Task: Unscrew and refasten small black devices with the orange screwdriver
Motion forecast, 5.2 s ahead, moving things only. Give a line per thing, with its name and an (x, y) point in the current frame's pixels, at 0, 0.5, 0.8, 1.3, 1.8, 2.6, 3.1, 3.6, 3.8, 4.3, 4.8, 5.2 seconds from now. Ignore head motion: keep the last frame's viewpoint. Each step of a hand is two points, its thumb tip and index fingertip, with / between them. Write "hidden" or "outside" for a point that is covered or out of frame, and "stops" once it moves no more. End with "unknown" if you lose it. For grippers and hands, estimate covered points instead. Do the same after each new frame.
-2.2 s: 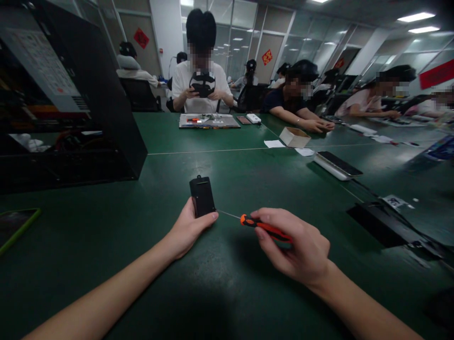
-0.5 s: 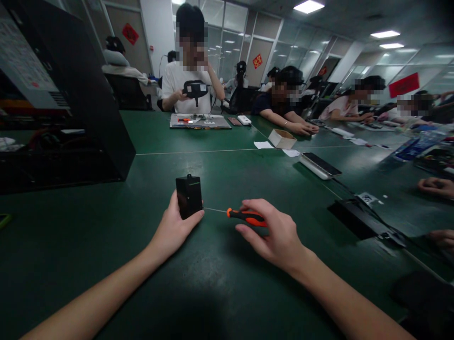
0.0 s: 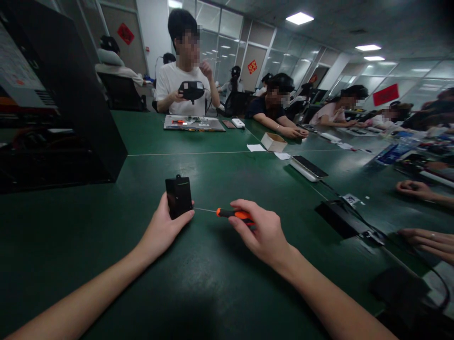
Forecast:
orange and black screwdriver: (226, 212) (225, 218) (223, 218) (225, 219) (225, 218) (228, 217) (223, 220) (220, 224) (225, 216) (229, 226) (227, 230) (223, 231)
small black device with green circuit board: (179, 197) (179, 197) (182, 200) (183, 200) (183, 201) (184, 201) (187, 201) (186, 203) (187, 202) (192, 206) stops
flat black cover plate: (180, 197) (180, 197) (184, 199) (185, 200) (185, 201) (186, 201) (189, 202) (188, 204) (189, 203) (194, 207) stops
left hand: (195, 210)/(185, 194) (195, 210)/(186, 197) (196, 212)/(188, 198) (196, 213)/(188, 199) (196, 213)/(188, 199) (197, 214)/(189, 200) (198, 215)/(192, 202) stops
right hand: (232, 220)/(228, 207) (233, 230)/(223, 217) (230, 229)/(223, 220) (235, 226)/(226, 217) (235, 224)/(230, 211) (239, 225)/(232, 224) (236, 231)/(227, 233) (231, 237)/(226, 225) (237, 228)/(233, 211) (241, 231)/(241, 226) (237, 241)/(233, 236) (234, 242)/(233, 231)

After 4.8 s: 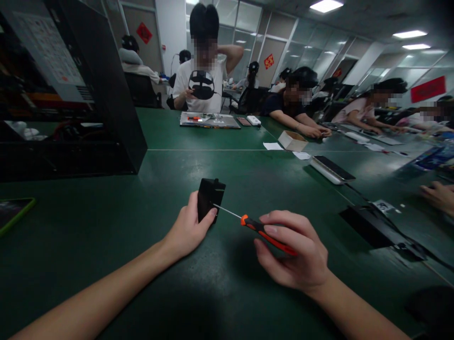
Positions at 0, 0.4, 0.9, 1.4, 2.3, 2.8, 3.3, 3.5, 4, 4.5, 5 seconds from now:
orange and black screwdriver: (253, 225) (249, 226) (247, 219) (248, 221) (246, 222) (241, 218) (232, 228) (233, 223) (230, 225) (230, 227) (223, 230)
small black device with green circuit board: (210, 200) (208, 200) (206, 199) (207, 199) (206, 199) (205, 198) (185, 188) (188, 189) (193, 190) (192, 190) (189, 190)
flat black cover plate: (212, 201) (210, 201) (208, 199) (209, 200) (208, 199) (207, 198) (185, 186) (188, 186) (194, 189) (192, 188) (189, 187)
left hand: (214, 208)/(210, 198) (213, 207)/(209, 198) (212, 204)/(206, 199) (213, 205)/(208, 198) (213, 206)/(207, 199) (211, 201)/(208, 200) (178, 181)/(194, 189) (181, 180)/(196, 191) (188, 184)/(198, 194) (186, 183)/(196, 193) (182, 181)/(194, 191)
right hand: (261, 237)/(263, 231) (258, 238)/(264, 226) (255, 233)/(259, 214) (255, 235)/(256, 220) (253, 232)/(253, 229) (246, 225)/(240, 214) (238, 235)/(227, 221) (239, 230)/(229, 217) (236, 232)/(224, 219) (234, 236)/(222, 220) (225, 237)/(213, 222)

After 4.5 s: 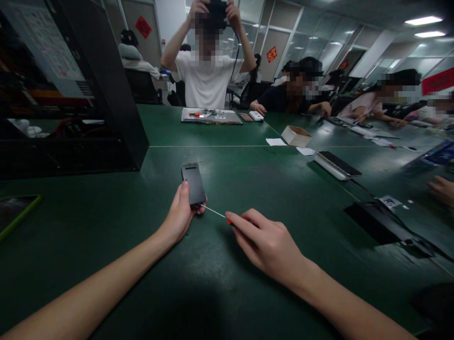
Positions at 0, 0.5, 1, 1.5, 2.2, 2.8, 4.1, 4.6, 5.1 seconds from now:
orange and black screwdriver: (233, 223) (225, 226) (240, 216) (235, 219) (240, 217) (242, 220) (240, 223) (243, 213) (246, 214)
small black device with green circuit board: (194, 186) (191, 185) (192, 188) (192, 187) (193, 189) (201, 194) (206, 198) (202, 195) (202, 195)
flat black cover plate: (194, 184) (191, 183) (192, 185) (192, 185) (193, 187) (201, 193) (206, 198) (202, 192) (202, 193)
left hand: (188, 179)/(198, 189) (184, 177)/(196, 187) (185, 178)/(198, 189) (187, 180)/(197, 190) (188, 181)/(197, 190) (197, 185)/(207, 200) (204, 189)/(215, 206) (200, 186)/(211, 204) (199, 185)/(211, 203)
right hand: (237, 231)/(224, 216) (228, 232)/(216, 218) (241, 221)/(230, 209) (239, 229)/(227, 214) (243, 223)/(230, 213) (240, 224)/(224, 219) (237, 225)/(223, 220) (245, 218)/(231, 210) (247, 218)/(234, 210)

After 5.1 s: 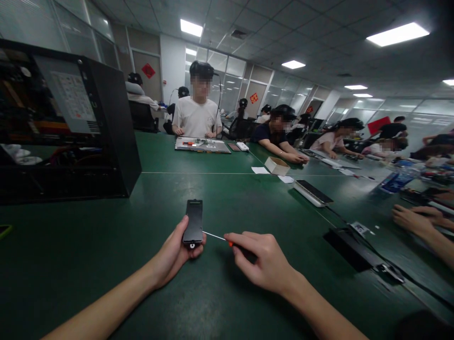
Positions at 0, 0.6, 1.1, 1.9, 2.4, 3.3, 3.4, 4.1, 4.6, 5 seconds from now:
orange and black screwdriver: (234, 245) (238, 244) (236, 243) (232, 234) (228, 242) (229, 237) (234, 234) (242, 232) (230, 231) hidden
small black device with green circuit board: (193, 225) (193, 225) (199, 229) (199, 227) (203, 233) (201, 236) (204, 239) (207, 239) (204, 235) (207, 240)
flat black cover plate: (193, 222) (193, 222) (199, 228) (200, 225) (205, 231) (202, 233) (204, 237) (208, 236) (207, 231) (212, 237)
left hand: (190, 214)/(201, 233) (187, 213)/(200, 231) (197, 220)/(206, 233) (197, 220)/(202, 232) (205, 228)/(208, 233) (200, 228)/(207, 239) (203, 229)/(209, 239) (202, 227)/(214, 245) (200, 226)/(213, 243) (211, 236)/(216, 235)
right hand: (236, 248)/(223, 239) (240, 248)/(227, 241) (239, 247)/(226, 237) (235, 244)/(223, 228) (231, 258)/(217, 234) (228, 241)/(218, 225) (233, 238)/(222, 225) (236, 234)/(229, 230) (232, 234)/(227, 225) (216, 255)/(213, 231)

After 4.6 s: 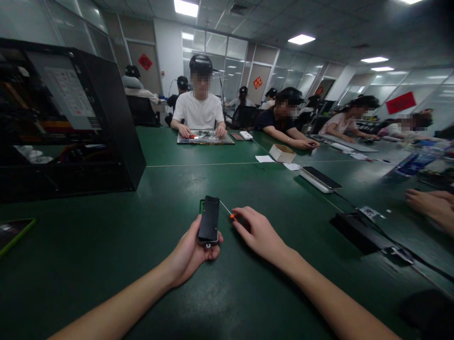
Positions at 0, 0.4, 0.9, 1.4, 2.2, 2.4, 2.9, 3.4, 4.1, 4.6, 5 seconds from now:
orange and black screwdriver: (233, 218) hidden hidden hidden (217, 225) stops
small black device with green circuit board: (208, 223) (211, 226) (212, 227) (214, 231) (215, 230) (212, 232) (213, 237) (207, 230) (212, 248) (209, 252) (215, 261)
flat black cover plate: (210, 219) (215, 224) (223, 228) (224, 232) (222, 230) (220, 230) (223, 234) (237, 214) (249, 226) stops
left hand: (203, 214)/(217, 230) (214, 223)/(220, 222) (220, 231)/(220, 220) (224, 234)/(221, 222) (223, 230)/(222, 219) (221, 230)/(219, 218) (217, 223)/(218, 219) (212, 220)/(210, 215) (216, 237)/(214, 222) (214, 239)/(213, 228) (211, 227)/(212, 229)
right hand: (235, 221)/(230, 213) (220, 240)/(216, 218) (223, 232)/(222, 226) (230, 228)/(226, 233) (229, 227)/(229, 233) (231, 221)/(233, 235) (237, 219)/(232, 205) (252, 203)/(246, 196) (251, 207)/(256, 214) (216, 264)/(215, 240) (216, 280)/(200, 244)

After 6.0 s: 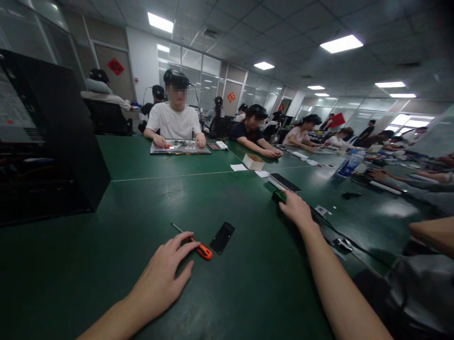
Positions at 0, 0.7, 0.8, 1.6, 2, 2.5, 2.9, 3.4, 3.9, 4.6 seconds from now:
flat black cover plate: (223, 238) (219, 241) (220, 239) (227, 230) (231, 225) (205, 266) (194, 243) (212, 219) (291, 198) (283, 200)
left hand: (189, 260)/(201, 245) (189, 267)/(204, 249) (189, 267)/(204, 249) (188, 266)/(204, 248) (190, 265)/(204, 249) (200, 263)/(204, 254) (198, 254)/(201, 250) (203, 260)/(205, 263) (203, 262)/(204, 273) (203, 265)/(205, 274)
right hand: (281, 202)/(281, 193) (218, 257)/(207, 228) (218, 254)/(207, 231) (227, 238)/(222, 227) (233, 221)/(231, 219) (213, 295)/(203, 246) (196, 272)/(194, 232) (216, 228)/(212, 218) (288, 199)/(291, 194) (283, 200)/(285, 196)

